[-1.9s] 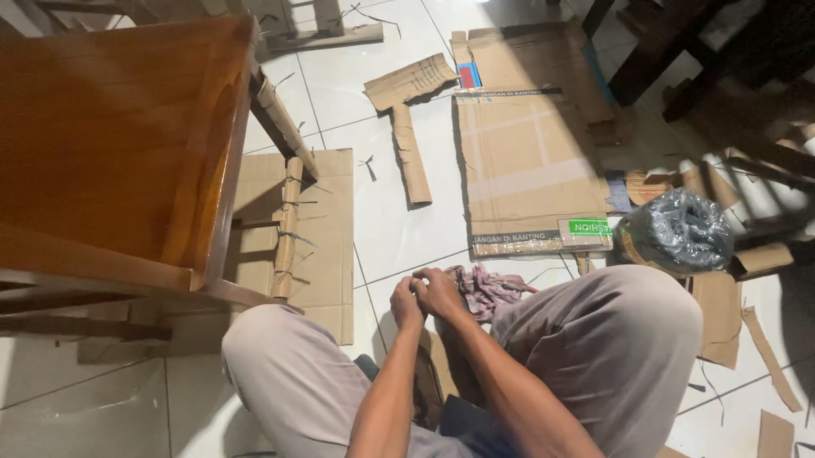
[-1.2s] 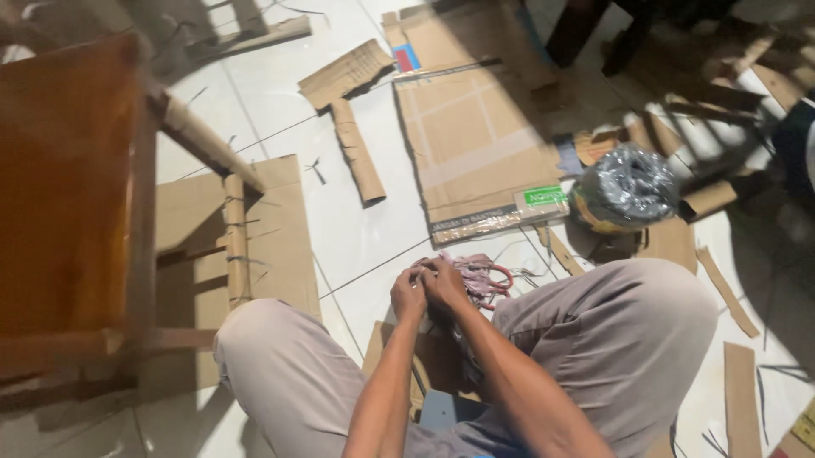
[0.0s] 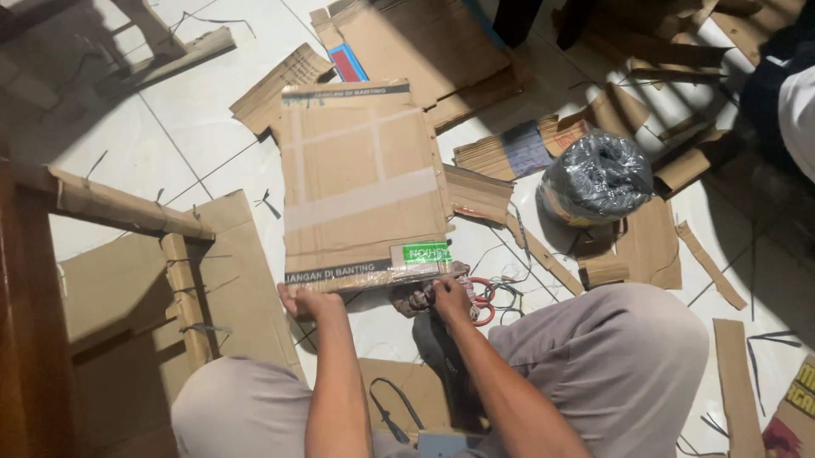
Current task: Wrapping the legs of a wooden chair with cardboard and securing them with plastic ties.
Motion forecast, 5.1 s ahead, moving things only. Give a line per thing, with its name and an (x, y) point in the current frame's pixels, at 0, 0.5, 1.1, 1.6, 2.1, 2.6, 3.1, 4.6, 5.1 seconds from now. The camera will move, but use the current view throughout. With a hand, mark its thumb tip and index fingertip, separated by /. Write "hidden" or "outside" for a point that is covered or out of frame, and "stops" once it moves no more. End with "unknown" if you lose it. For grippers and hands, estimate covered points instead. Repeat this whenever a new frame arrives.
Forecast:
large cardboard sheet with green label: (363, 184) (342, 195) (326, 188) (315, 186) (298, 160) (319, 188) (346, 189) (283, 266) (283, 266)
brown cardboard wrapping strip: (481, 195) (481, 195) (481, 195) (417, 199) (367, 228) (409, 240) (343, 312) outside outside
left hand: (302, 288)/(276, 281) (282, 311)/(260, 316) (314, 279)/(305, 285) (298, 276)/(291, 283) (292, 260)/(301, 258) (311, 274)/(303, 279) (380, 262)/(375, 261) outside/(179, 451) outside
right hand: (436, 282)/(435, 281) (440, 255)/(432, 256) (456, 231)/(469, 221) (445, 234)/(436, 238) (383, 283)/(382, 285) (416, 267)/(432, 261) (379, 322)/(382, 311) outside outside/(196, 439)

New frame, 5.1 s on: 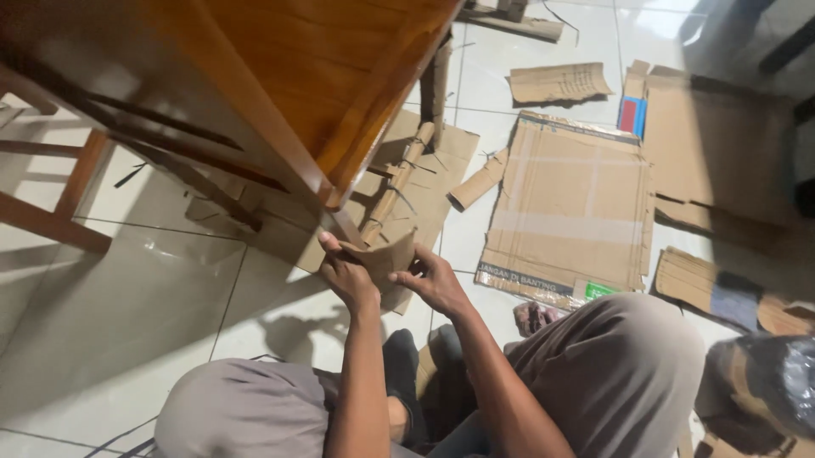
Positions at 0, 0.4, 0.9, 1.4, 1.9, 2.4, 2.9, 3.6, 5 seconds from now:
brown cardboard wrapping strip: (385, 263) (358, 246) (348, 244) (341, 236) stops
left hand: (323, 229)/(354, 253) (335, 254)/(334, 251) (349, 252)/(320, 247) (375, 229)/(325, 212) (374, 227)/(340, 214) (371, 225)/(304, 205) (370, 233)/(328, 209) (373, 233)/(318, 210) (371, 231)/(329, 213)
right hand: (390, 280)/(399, 261) (360, 264)/(373, 252) (345, 253)/(364, 235) (348, 247)/(351, 231) (337, 249)/(346, 218) (356, 232)/(355, 219) (342, 255)/(346, 234) (348, 262)/(353, 232) (344, 261)/(366, 258)

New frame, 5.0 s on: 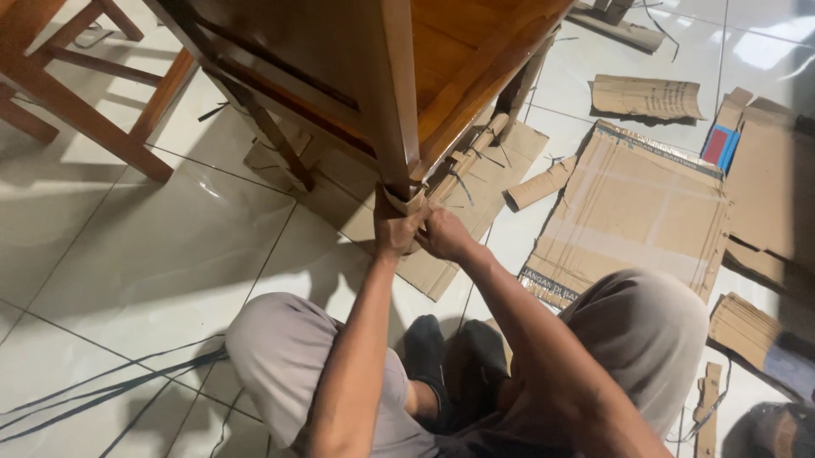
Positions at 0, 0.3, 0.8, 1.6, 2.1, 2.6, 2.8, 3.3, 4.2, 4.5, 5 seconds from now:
brown cardboard wrapping strip: (406, 205) (403, 202) (404, 206) (405, 206) (405, 214) (402, 212) (402, 214) (399, 220) (395, 234) stops
left hand: (442, 203)/(404, 179) (438, 210)/(417, 188) (438, 209)/(417, 184) (434, 208)/(422, 188) (436, 212)/(418, 187) (433, 205)/(399, 188) (435, 207)/(397, 194) (428, 222)/(369, 196) (418, 275)/(419, 282) (448, 278)/(450, 282) (444, 284)/(444, 285)
right hand: (406, 229)/(426, 231) (402, 228)/(413, 218) (408, 238)/(421, 225) (418, 251)/(424, 232) (408, 263)/(408, 260) (411, 259)/(413, 260) (420, 256)/(419, 259) (442, 266)/(440, 272) (468, 284)/(467, 285) (478, 285)/(476, 287) (457, 287)/(455, 287)

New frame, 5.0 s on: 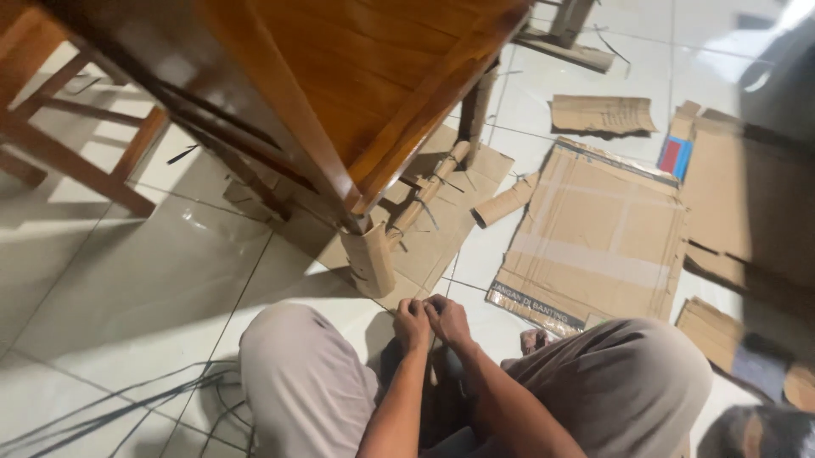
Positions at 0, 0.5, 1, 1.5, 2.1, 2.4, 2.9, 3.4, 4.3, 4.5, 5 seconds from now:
brown cardboard wrapping strip: (369, 260) (369, 260) (369, 260) (369, 260) (369, 260) (369, 260) (369, 260) (369, 260) (354, 223) stops
black plastic tie: hidden hidden (328, 364) (307, 381) (295, 373) (252, 386) (276, 360) (304, 334) (407, 271) (405, 258) (367, 228)
left hand: (415, 302)/(416, 303) (356, 326)/(356, 329) (317, 361)/(315, 362) (306, 388)/(298, 378) (290, 387)/(281, 373) (247, 368)/(245, 361) (280, 363)/(272, 356) (325, 341)/(326, 331) (372, 216)/(328, 207) (378, 214)/(334, 202) (373, 223)/(347, 210)
right hand: (425, 305)/(424, 304) (364, 334)/(361, 334) (329, 361)/(334, 364) (310, 383)/(316, 378) (317, 367)/(319, 364) (303, 349)/(304, 345) (270, 336)/(267, 341) (288, 337)/(285, 329) (412, 262)/(413, 261) (407, 251)/(409, 245) (353, 236)/(343, 213)

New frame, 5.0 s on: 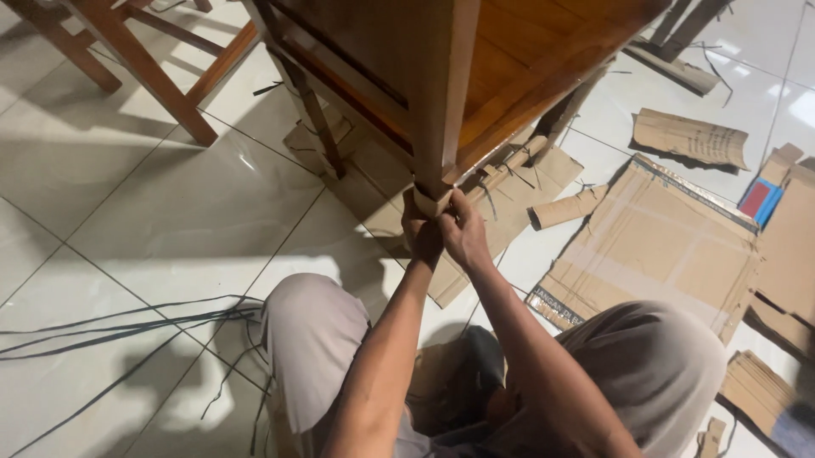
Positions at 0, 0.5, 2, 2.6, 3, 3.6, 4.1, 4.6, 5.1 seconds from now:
black plastic tie: (451, 214) (432, 216) (420, 215) (427, 216) (417, 215) (437, 218) (442, 224) stops
left hand: (452, 210)/(428, 192) (432, 197)/(433, 188) (420, 216)/(414, 209) (423, 216)/(420, 215) (428, 219)/(421, 216) (442, 218)/(438, 222) (434, 218)/(431, 221) (447, 225)/(445, 233) (454, 225)/(450, 225)
right hand: (435, 218)/(430, 193) (425, 219)/(427, 203) (418, 225)/(428, 205) (447, 213)/(448, 199) (453, 208)/(450, 218) (442, 225)/(439, 224) (450, 230)/(445, 230) (449, 231)/(444, 234) (444, 239)/(441, 241)

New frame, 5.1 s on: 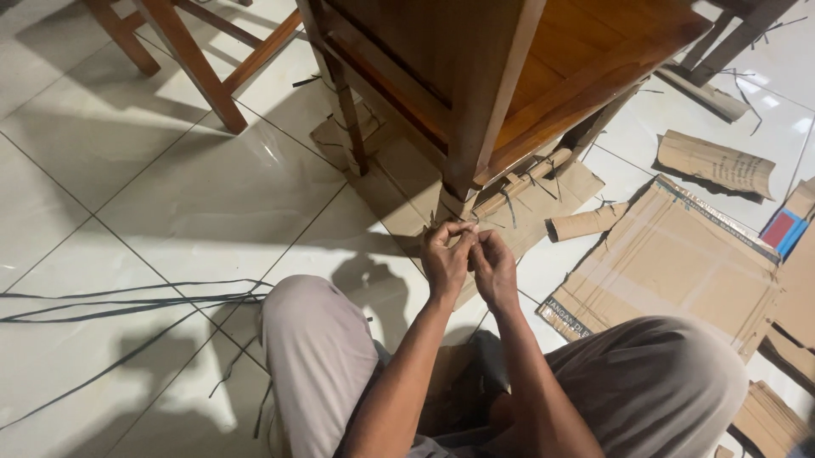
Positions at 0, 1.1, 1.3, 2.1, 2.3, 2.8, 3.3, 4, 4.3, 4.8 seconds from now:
brown cardboard wrapping strip: (453, 211) (453, 211) (453, 211) (453, 211) (453, 211) (453, 211) (448, 205) (451, 211) (449, 225) (449, 227)
black plastic tie: (471, 224) (462, 223) (461, 221) (462, 217) (462, 218) (461, 214) (469, 217) (464, 217) (461, 211) (458, 211)
left hand: (480, 230)/(476, 230) (461, 232)/(452, 222) (455, 231)/(459, 226) (460, 229)/(463, 234) (456, 224)/(458, 226) (464, 214)/(448, 217) (480, 208)/(453, 190) (492, 204)/(456, 179) (452, 184)/(454, 173) (444, 180)/(450, 169)
right hand: (469, 243)/(466, 245) (472, 230)/(466, 229) (469, 225)/(463, 221) (471, 226)/(465, 221) (470, 228)/(464, 223) (467, 221)/(466, 218) (463, 221)/(470, 223) (466, 225)/(466, 227) (472, 214)/(472, 215) (476, 218)/(471, 220)

